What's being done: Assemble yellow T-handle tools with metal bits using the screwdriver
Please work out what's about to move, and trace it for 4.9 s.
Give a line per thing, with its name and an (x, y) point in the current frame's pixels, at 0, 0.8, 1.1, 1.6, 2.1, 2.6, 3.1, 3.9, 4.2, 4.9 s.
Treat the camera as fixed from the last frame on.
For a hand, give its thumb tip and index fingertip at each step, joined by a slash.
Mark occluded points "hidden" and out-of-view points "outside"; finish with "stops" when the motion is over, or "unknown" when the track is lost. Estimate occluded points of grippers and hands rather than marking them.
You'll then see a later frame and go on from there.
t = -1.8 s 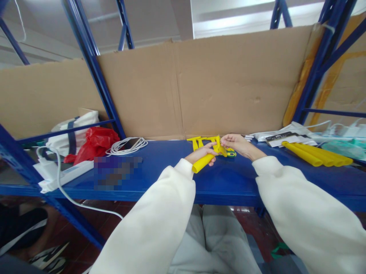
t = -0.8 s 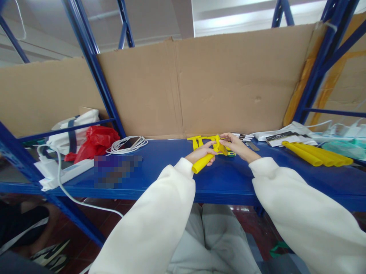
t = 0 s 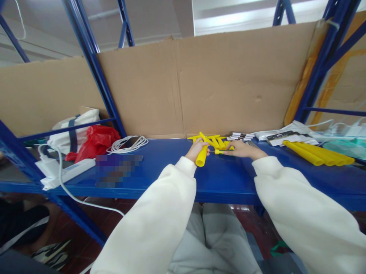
green and yellow screwdriver: (221, 152) (225, 137) (230, 131) (229, 130) (229, 130) (229, 130) (229, 131) (229, 135) stops
right hand: (222, 154)/(226, 150) (229, 126)/(234, 131) (238, 118)/(241, 127) (236, 119)/(239, 128) (236, 119)/(239, 128) (235, 119)/(238, 128) (236, 120)/(240, 129) (233, 127)/(237, 132) (233, 129)/(235, 132) (235, 122)/(236, 133)

